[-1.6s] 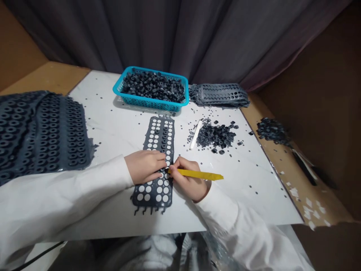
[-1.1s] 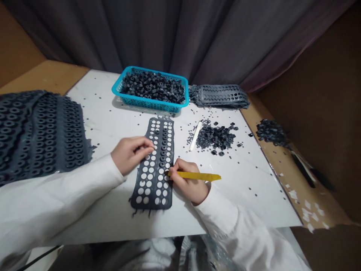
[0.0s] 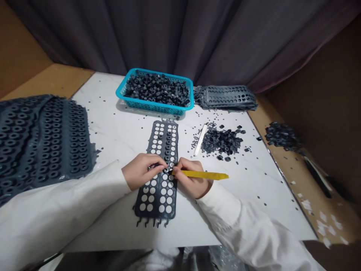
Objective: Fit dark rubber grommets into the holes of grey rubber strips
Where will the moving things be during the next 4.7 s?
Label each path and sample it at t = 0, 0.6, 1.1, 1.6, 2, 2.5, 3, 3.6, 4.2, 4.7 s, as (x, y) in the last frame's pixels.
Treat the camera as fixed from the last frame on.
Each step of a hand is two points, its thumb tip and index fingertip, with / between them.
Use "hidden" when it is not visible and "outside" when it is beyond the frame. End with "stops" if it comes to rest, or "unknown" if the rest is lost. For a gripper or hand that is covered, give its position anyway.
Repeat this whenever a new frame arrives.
yellow craft knife: (200, 175) (199, 174) (207, 172) (199, 171) (197, 170) (201, 164) (199, 163) (201, 156) (198, 154) (199, 149)
handful of dark rubber grommets: (151, 164) (154, 159) (157, 156) (160, 154) (161, 152) (163, 150) (162, 147) (162, 143) hidden hidden
left hand: (164, 168)/(167, 170) (167, 171)/(165, 174) (157, 152)/(159, 152) (167, 167)/(173, 163) (167, 148)/(167, 151) (162, 153)/(170, 154) (169, 159)/(171, 162) (165, 148)/(172, 147) (170, 141)/(169, 144) (169, 147)/(174, 148)
right hand: (175, 169)/(179, 177) (176, 169)/(181, 177) (178, 162)/(183, 172) (175, 163)/(179, 170) (176, 163)/(180, 171) (177, 154)/(180, 163) (176, 155)/(180, 164) (178, 148)/(182, 157) (176, 149)/(180, 156) (178, 142)/(181, 150)

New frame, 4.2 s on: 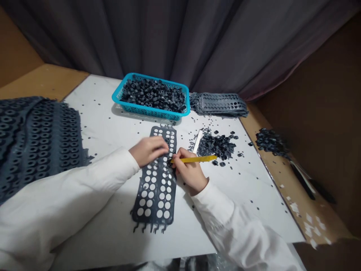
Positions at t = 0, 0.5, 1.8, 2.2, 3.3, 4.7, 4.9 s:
yellow craft knife: (195, 160) (195, 155) (191, 159) (197, 156) (194, 154) (192, 150) (192, 150)
left hand: (166, 146)/(166, 149) (166, 153)/(171, 154) (175, 95)/(174, 89) (164, 89)/(166, 86) (164, 116)/(161, 118) (169, 137)/(168, 140) (167, 117)/(164, 118)
right hand: (173, 155)/(177, 162) (174, 148)/(177, 156) (175, 151)/(177, 159) (179, 147)/(180, 149) (174, 151)/(178, 152) (175, 147)/(179, 148) (175, 147)/(177, 148)

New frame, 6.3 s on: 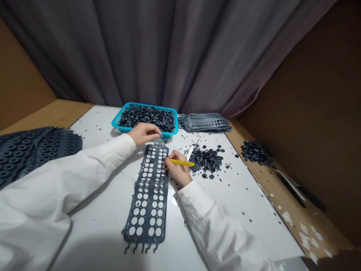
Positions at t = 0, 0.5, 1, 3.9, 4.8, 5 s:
yellow craft knife: (180, 162) (163, 190) (166, 188) (257, 100) (224, 193) (198, 220)
grey rubber strip with open holes: (149, 190) (149, 190) (149, 190) (217, 104) (208, 122) (208, 122)
left hand: (161, 138)/(161, 139) (148, 168)/(150, 172) (146, 169)/(152, 174) (198, 106)/(196, 104) (45, 203)/(54, 185) (41, 200)/(48, 191)
right hand: (167, 160)/(168, 161) (147, 177)/(159, 173) (151, 174)/(162, 173) (259, 89)/(259, 89) (206, 179)/(215, 179) (177, 199)/(188, 199)

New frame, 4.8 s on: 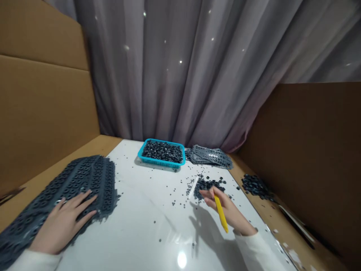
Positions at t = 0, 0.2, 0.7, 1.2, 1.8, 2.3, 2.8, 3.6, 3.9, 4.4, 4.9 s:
yellow craft knife: (221, 211) (202, 229) (153, 242) (149, 191) (142, 182) (165, 176) (171, 175) (169, 182) (169, 185) (172, 181) (169, 182)
grey rubber strip filled with grommets: (98, 185) (98, 185) (99, 188) (123, 193) (136, 215) (152, 205) (153, 215) stops
left hand: (91, 211)/(96, 199) (95, 206)/(95, 202) (105, 204)/(105, 199) (128, 220)/(135, 215) (143, 260)/(151, 251) (153, 251)/(160, 248) (160, 172)/(161, 170) (160, 171)/(159, 175) (161, 171)/(161, 174) stops
right hand: (207, 198)/(214, 200) (187, 211)/(195, 214) (140, 240)/(149, 229) (138, 189)/(147, 190) (141, 181)/(143, 175) (164, 170)/(168, 168) (166, 169)/(171, 168) (166, 175)/(170, 174) (165, 177)/(168, 176) (166, 173)/(172, 173) (163, 173)/(171, 173)

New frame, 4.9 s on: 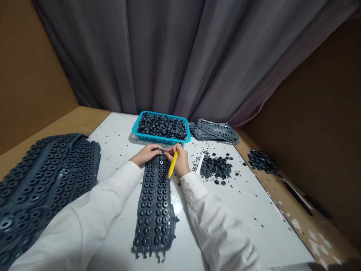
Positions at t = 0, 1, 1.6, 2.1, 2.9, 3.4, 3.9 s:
yellow craft knife: (173, 163) (174, 161) (175, 161) (182, 156) (212, 254) (204, 252) (204, 254)
left hand: (162, 152)/(164, 153) (161, 152)/(160, 154) (160, 152)/(161, 153) (161, 151)/(162, 151) (161, 240)/(165, 236) (163, 242)/(168, 240) (167, 238)/(164, 244)
right hand: (165, 153)/(175, 153) (172, 152)/(175, 152) (171, 150)/(177, 151) (174, 144)/(182, 147) (185, 242)/(191, 248) (180, 244)/(184, 249) (181, 246)/(185, 252)

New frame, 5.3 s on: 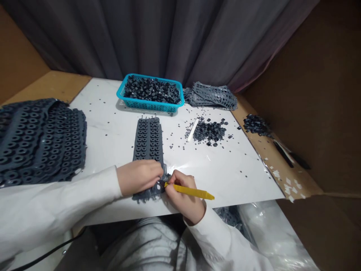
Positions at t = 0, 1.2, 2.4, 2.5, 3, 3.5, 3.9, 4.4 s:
yellow craft knife: (189, 190) (188, 185) (193, 179) (192, 178) (196, 178) (201, 180) (192, 180) (189, 181)
handful of dark rubber grommets: hidden hidden (146, 157) (148, 160) (155, 166) (152, 163) (144, 162) hidden
left hand: (159, 174)/(158, 180) (159, 173)/(158, 177) (150, 153)/(149, 155) (150, 161)/(154, 158) (159, 163)/(163, 161) (158, 158)/(165, 162) (149, 159)/(152, 159) (156, 172)/(161, 171)
right hand: (170, 185)/(173, 188) (170, 181)/(173, 183) (171, 176)/(173, 177) (171, 175)/(173, 175) (173, 168)/(175, 170) (183, 162)/(182, 165) (171, 174)/(173, 177) (170, 175)/(171, 178)

